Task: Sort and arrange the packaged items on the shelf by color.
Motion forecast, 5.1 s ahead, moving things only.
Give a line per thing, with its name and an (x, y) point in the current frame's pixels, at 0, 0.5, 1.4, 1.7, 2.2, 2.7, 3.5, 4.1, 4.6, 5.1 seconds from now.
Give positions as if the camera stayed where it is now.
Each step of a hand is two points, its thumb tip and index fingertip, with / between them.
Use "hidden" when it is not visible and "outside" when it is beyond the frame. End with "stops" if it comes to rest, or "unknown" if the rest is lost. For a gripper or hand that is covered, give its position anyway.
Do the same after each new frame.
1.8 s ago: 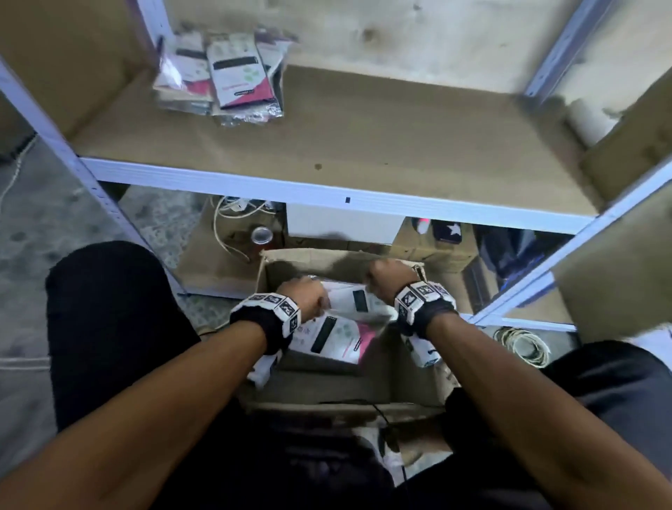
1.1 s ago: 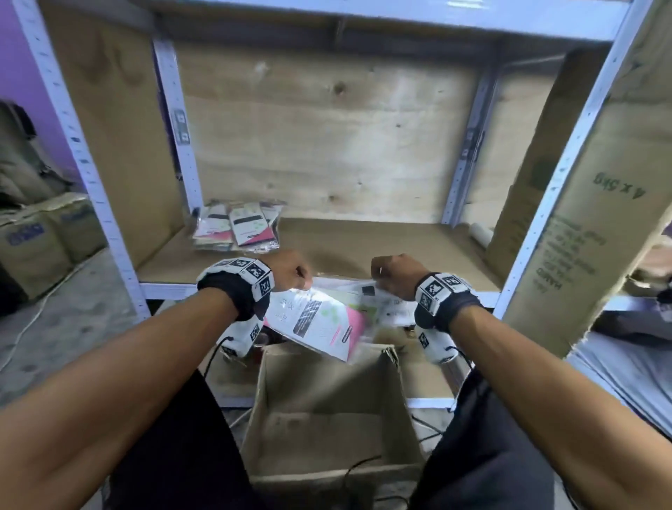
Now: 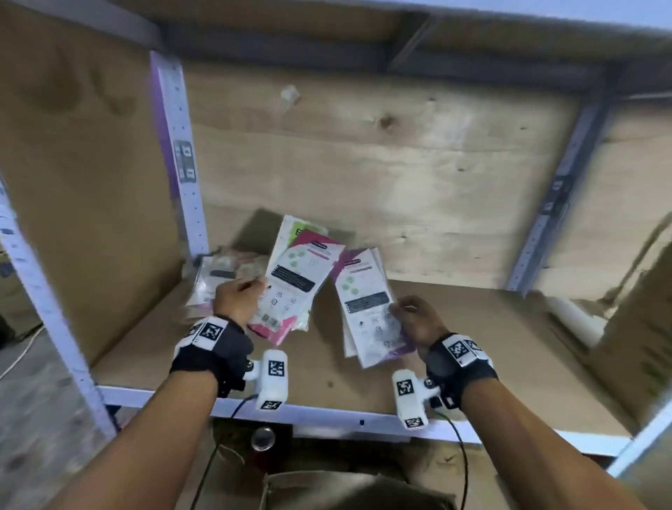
bunch of pink and green stocking packets: (294, 280) (242, 263) (231, 280) (243, 268) hidden hidden hidden hidden hidden hidden
bunch of purple and white stocking packets: (368, 306) (291, 278) (274, 289) hidden hidden hidden hidden hidden hidden hidden
purple packet of beige stockings: hidden hidden hidden (303, 297) (349, 286) (374, 327) (387, 355) (389, 357) (394, 336) (404, 330)
left hand: (264, 278)/(262, 283) (218, 264)/(210, 273) (215, 268)/(200, 271) (268, 286)/(263, 273) (334, 255)/(335, 279) (341, 292)/(341, 293) (342, 283)/(335, 311) (340, 287)/(331, 313) (337, 281)/(332, 300) (392, 347)/(380, 337)
right hand: (387, 308)/(394, 309) (307, 284)/(306, 290) (284, 289)/(296, 292) (317, 296)/(322, 299) (369, 302)/(373, 301) (390, 320)/(393, 308) (410, 357)/(401, 348) (415, 355)/(404, 346) (421, 341)/(413, 334) (421, 346)/(422, 344)

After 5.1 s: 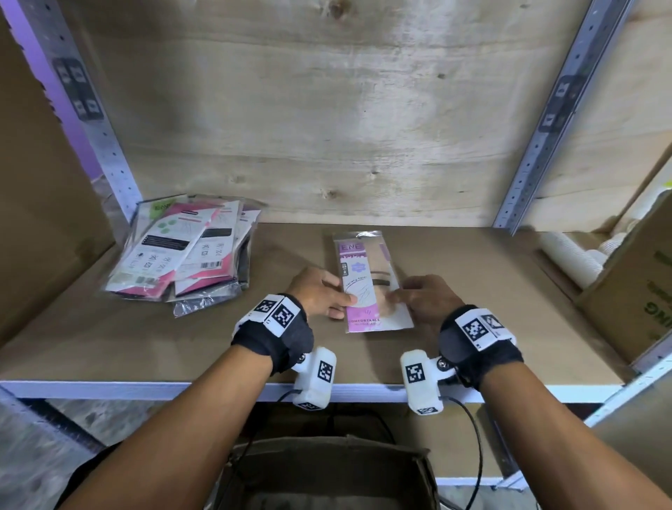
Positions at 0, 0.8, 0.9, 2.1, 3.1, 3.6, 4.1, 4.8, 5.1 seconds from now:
purple packet of beige stockings: (371, 283) (408, 275) (426, 273) (479, 264) stops
pink packet of beige stockings: (211, 246) (211, 246) (211, 246) (211, 246) (207, 243) (268, 250) (307, 242) (358, 301) (359, 322)
pink packet of black stockings: (160, 250) (160, 250) (160, 250) (160, 250) (171, 237) (160, 259) (168, 271) stops
left hand: (356, 304)/(344, 293) (398, 289)/(387, 277) (413, 284)/(404, 275) (389, 256)/(388, 254) (153, 235)/(162, 252) (225, 237)/(225, 246) (291, 207)/(294, 223) (317, 253)/(316, 248) (311, 251)/(308, 267)
right hand: (389, 300)/(392, 297) (428, 284)/(434, 275) (447, 282)/(452, 273) (480, 264)/(474, 258) (196, 253)/(228, 262) (291, 257)/(299, 253) (347, 276)/(338, 259) (380, 298)/(375, 291) (390, 320)/(381, 307)

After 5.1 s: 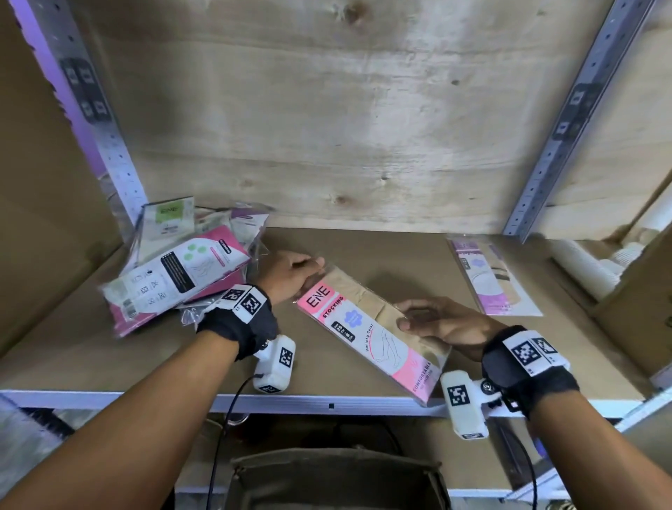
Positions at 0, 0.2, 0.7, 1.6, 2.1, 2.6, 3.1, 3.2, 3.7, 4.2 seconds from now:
pink packet of beige stockings: (372, 332) (371, 328) (374, 329) (390, 295) (391, 305) (419, 278) (430, 274) (432, 274) (419, 271) (419, 271)
left hand: (322, 258)/(319, 275) (317, 243)/(305, 277) (309, 239)/(310, 275) (360, 303)/(360, 302) (372, 317)/(367, 315) (406, 297)/(396, 282) (415, 293)/(405, 279) (415, 292)/(405, 277) (308, 249)/(308, 246) (163, 251)/(152, 243)
right hand: (404, 330)/(393, 317) (403, 328)/(392, 313) (403, 325)/(394, 317) (412, 310)/(413, 306) (415, 314)/(418, 313) (438, 291)/(440, 285) (448, 289)/(449, 280) (450, 288)/(451, 279) (394, 285)/(388, 284) (235, 273)/(230, 285)

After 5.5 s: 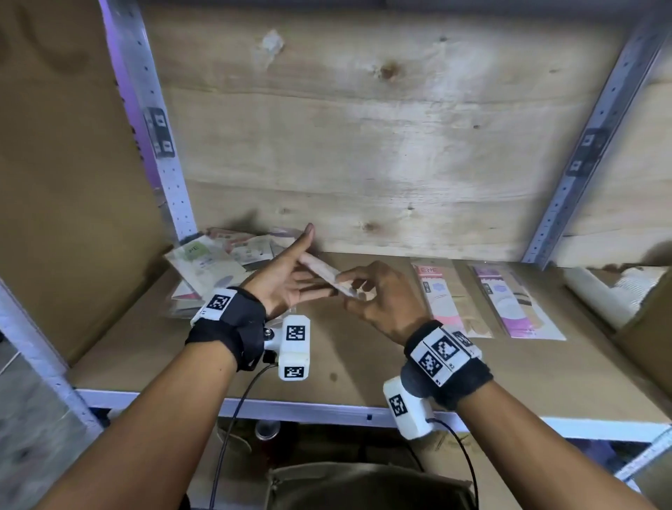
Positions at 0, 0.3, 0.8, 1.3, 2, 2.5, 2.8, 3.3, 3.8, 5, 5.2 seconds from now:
pink packet of black stockings: (328, 273) (350, 304) (364, 329) (376, 340) (395, 317) (382, 300) (381, 309) (384, 314) (387, 299) (382, 283) (382, 283)
left hand: (318, 233)/(322, 256) (323, 259)/(325, 265) (324, 275)/(321, 271) (328, 262)/(314, 289) (321, 257)/(330, 288) (372, 327)/(369, 322) (363, 334)/(365, 332) (364, 332)/(354, 328) (372, 320)/(366, 312) (268, 270)/(270, 272) (247, 274)/(248, 277)
right hand: (343, 301)/(338, 280) (362, 297)/(365, 281) (398, 333)/(390, 322) (411, 347)/(398, 331) (430, 332)/(417, 320) (399, 325)/(395, 317) (396, 331)/(403, 332) (405, 335)/(413, 335) (409, 324)/(413, 321) (324, 294)/(324, 294) (278, 287)/(290, 295)

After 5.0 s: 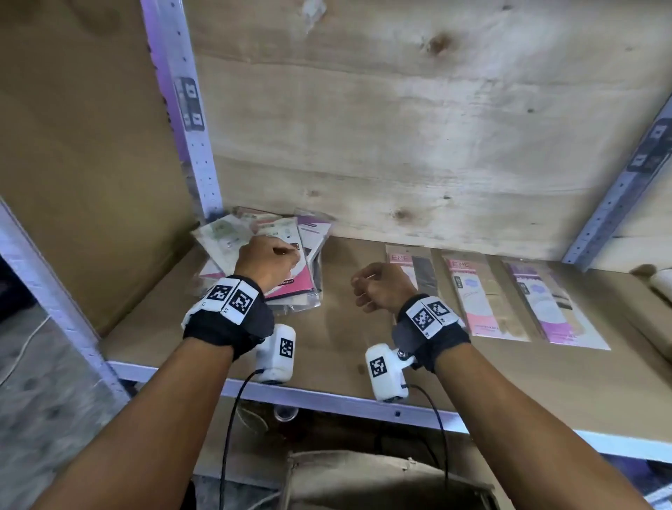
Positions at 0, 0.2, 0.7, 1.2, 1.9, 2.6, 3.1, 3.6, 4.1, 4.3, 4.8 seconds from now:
pink packet of black stockings: (289, 252) (282, 257) (309, 265) (390, 246) (402, 325) (414, 333) (424, 318) (412, 293) (417, 261) (416, 270) (417, 287)
left hand: (299, 255)/(302, 257) (277, 257)/(279, 261) (289, 282)/(300, 256) (382, 239)/(367, 245) (366, 252)/(349, 245) (373, 254)/(364, 279) (346, 237)/(357, 272) (401, 321)/(399, 314) (398, 285)/(388, 276) (399, 290)/(389, 281) (402, 304)/(389, 291)
right hand: (355, 283)/(355, 284) (307, 273)/(319, 281) (340, 279)/(345, 265) (466, 203)/(448, 232) (440, 329)/(431, 320) (463, 340)/(447, 322) (465, 327)/(455, 321) (435, 314)/(437, 301) (431, 284)/(445, 275) (431, 286)/(442, 282) (434, 302)/(443, 296)

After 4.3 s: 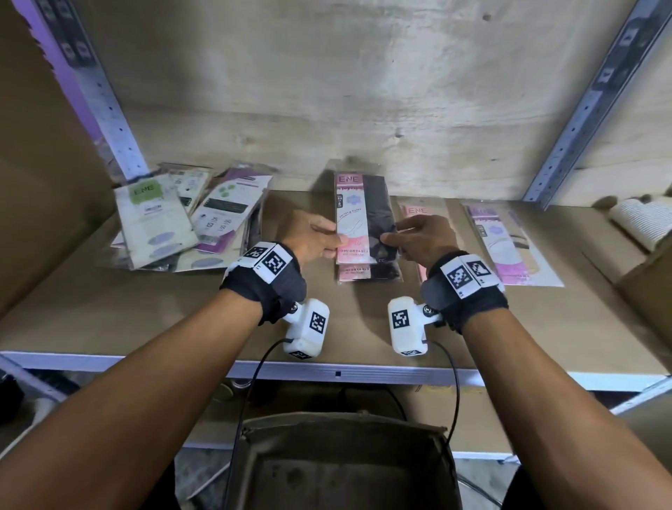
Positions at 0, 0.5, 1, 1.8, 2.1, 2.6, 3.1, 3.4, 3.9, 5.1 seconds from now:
pink packet of black stockings: (364, 219) (368, 238) (367, 236) (365, 217) stops
purple packet of beige stockings: (228, 207) (228, 207) (228, 207) (215, 206) (225, 206) (292, 209) (350, 253) (370, 268) (386, 274) (416, 247)
left hand: (344, 243)/(335, 234) (350, 258)/(338, 246) (350, 257)/(335, 238) (178, 213)/(179, 220) (187, 214)/(189, 225) (259, 175)/(271, 204) (318, 207)/(323, 217) (334, 224)/(336, 214) (309, 202)/(301, 233) (378, 235)/(383, 260)
right hand: (379, 236)/(392, 230) (384, 253)/(395, 245) (385, 252)/(392, 241) (241, 198)/(259, 210) (238, 213)/(264, 210) (305, 205)/(309, 195) (373, 233)/(383, 218) (388, 269)/(387, 268) (403, 274)/(395, 267) (437, 259)/(432, 252)

